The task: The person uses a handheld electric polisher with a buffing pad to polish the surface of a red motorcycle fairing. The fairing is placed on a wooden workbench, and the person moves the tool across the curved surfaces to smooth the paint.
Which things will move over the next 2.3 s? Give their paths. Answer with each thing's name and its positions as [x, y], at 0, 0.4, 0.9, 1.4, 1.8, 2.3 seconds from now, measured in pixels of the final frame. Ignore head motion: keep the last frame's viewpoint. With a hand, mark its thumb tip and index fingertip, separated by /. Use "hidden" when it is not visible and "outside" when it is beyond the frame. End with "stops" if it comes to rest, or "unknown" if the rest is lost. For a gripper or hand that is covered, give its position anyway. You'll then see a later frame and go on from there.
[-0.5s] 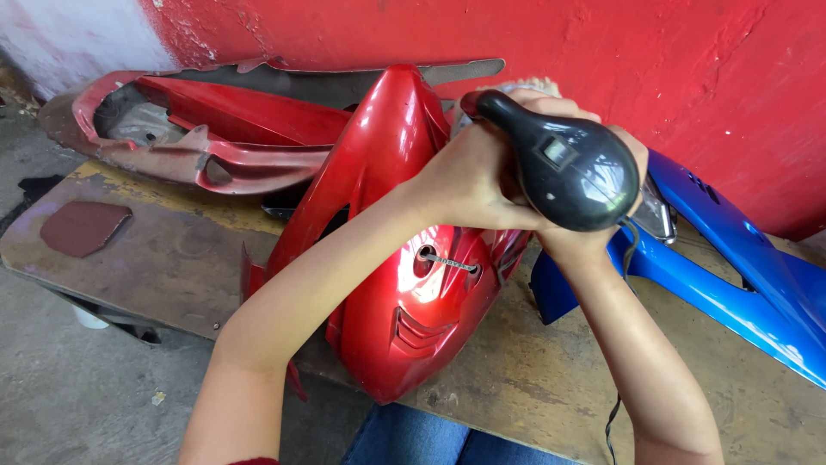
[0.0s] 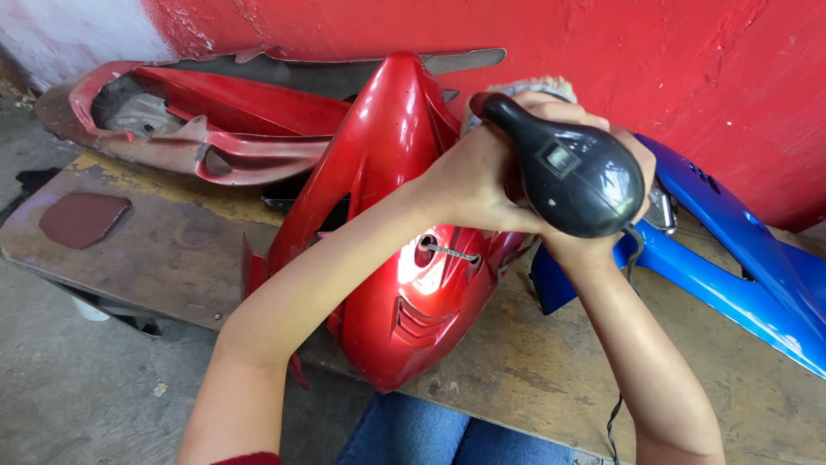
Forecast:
black electric polisher with buffing pad: [563, 160] [560, 177] [526, 185] [493, 199] [469, 215] [425, 231]
left hand: [553, 229]/[576, 129] [547, 241]/[562, 155] [519, 248]/[522, 163] [492, 261]/[486, 163] [477, 274]/[480, 185] [437, 285]/[427, 199]
right hand: [491, 171]/[559, 135] [525, 186]/[579, 152] [486, 202]/[557, 165] [456, 216]/[514, 173] [437, 228]/[481, 175] [378, 240]/[390, 193]

